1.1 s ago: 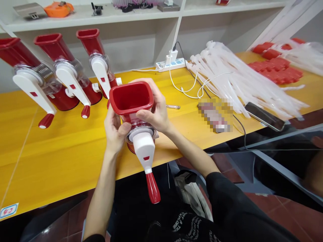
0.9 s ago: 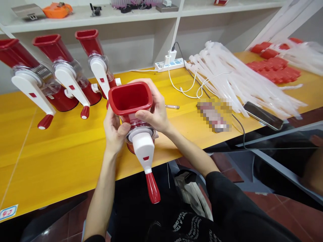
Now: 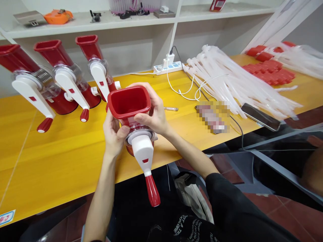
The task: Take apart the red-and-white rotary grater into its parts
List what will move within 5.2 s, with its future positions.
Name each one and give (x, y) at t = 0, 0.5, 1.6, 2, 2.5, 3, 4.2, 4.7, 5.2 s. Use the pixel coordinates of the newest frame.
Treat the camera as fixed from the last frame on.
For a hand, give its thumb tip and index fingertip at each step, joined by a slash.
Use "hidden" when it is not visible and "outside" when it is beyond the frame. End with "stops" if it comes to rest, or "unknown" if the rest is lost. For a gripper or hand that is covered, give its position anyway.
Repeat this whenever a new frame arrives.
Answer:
red food pusher: (129, 106) (129, 106) (115, 70) (70, 125) (90, 140) (87, 146) (79, 144) stops
clear plastic grater housing: (137, 129) (136, 128) (132, 122) (132, 122) (134, 115) (134, 116) (134, 111) stops
red round grater base: (130, 149) (130, 149) (130, 149) (130, 149) (130, 149) (130, 149) (139, 143) (129, 142) (130, 143)
white crank with red grip: (146, 166) (146, 166) (146, 166) (146, 166) (146, 166) (146, 166) (128, 156) (143, 158) (145, 157)
left hand: (127, 126)/(126, 104) (128, 126)/(126, 104) (125, 124)/(110, 73) (89, 131)/(67, 121) (98, 146)/(82, 133) (97, 149)/(79, 135) (124, 146)/(119, 135) (139, 141)/(132, 126) (144, 145)/(135, 128)
right hand: (132, 120)/(123, 88) (130, 120)/(124, 88) (115, 67)/(102, 52) (150, 108)/(136, 86) (153, 145)/(137, 106) (150, 144)/(138, 107) (132, 142)/(153, 106) (136, 145)/(138, 106) (133, 145)/(138, 106)

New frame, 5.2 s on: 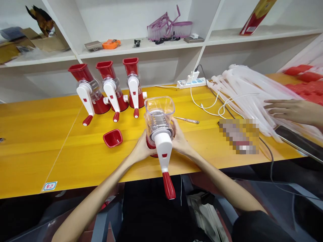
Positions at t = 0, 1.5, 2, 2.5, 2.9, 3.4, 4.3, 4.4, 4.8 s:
clear plastic grater housing: (160, 116) hidden hidden (181, 137) (158, 138) (147, 135) (143, 140) (145, 141) (152, 146)
red round grater base: (153, 145) (148, 140) (140, 127) stops
white crank with red grip: (165, 161) hidden hidden (218, 156) (194, 154) (184, 152) (194, 152) (191, 146) (184, 130)
metal grating drum: (160, 122) hidden hidden (181, 139) (160, 144) (149, 140) (141, 145) (143, 146) (150, 150)
left hand: (164, 149)/(157, 132) (152, 147)/(143, 127) (165, 157)/(152, 130) (179, 153)/(168, 128) (158, 156)/(145, 132) (147, 152)/(137, 129) (140, 154)/(133, 135) (143, 154)/(136, 136) (152, 159)/(142, 138)

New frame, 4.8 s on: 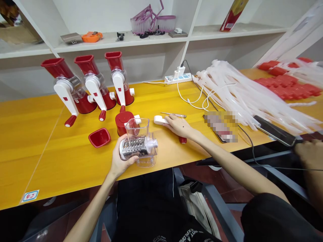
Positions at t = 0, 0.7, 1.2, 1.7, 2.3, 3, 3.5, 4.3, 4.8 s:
clear plastic grater housing: (139, 143) (152, 138) (160, 134) (161, 131) (160, 129) (163, 126) (163, 132) (146, 140) (143, 142)
metal grating drum: (136, 147) (147, 143) (144, 146) (119, 157) (116, 151) (100, 149) (99, 146) stops
left hand: (139, 156)/(130, 136) (132, 147)/(138, 136) (133, 148)/(135, 142) (119, 165)/(108, 157) (114, 160)/(107, 149) (99, 157)/(93, 145) (100, 155)/(89, 141) (155, 151)/(140, 128) (153, 152)/(136, 138)
right hand: (163, 123)/(165, 124) (153, 147)/(154, 126) (161, 141)/(160, 122) (162, 138)/(168, 124) (159, 142)/(167, 124) (162, 138)/(169, 120) (166, 141)/(170, 120) (149, 143)/(137, 135) (147, 151)/(141, 141)

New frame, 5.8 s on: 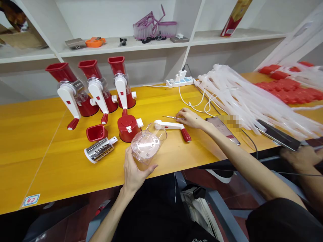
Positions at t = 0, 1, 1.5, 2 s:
small clear-handled screwdriver: (175, 118) (153, 116) (143, 122) (141, 130)
left hand: (155, 163)/(135, 144) (157, 161)/(142, 130) (163, 154)/(144, 128) (163, 153)/(146, 128)
right hand: (176, 120)/(176, 118) (153, 102)/(155, 112) (135, 117)/(144, 121) (134, 127)/(146, 128)

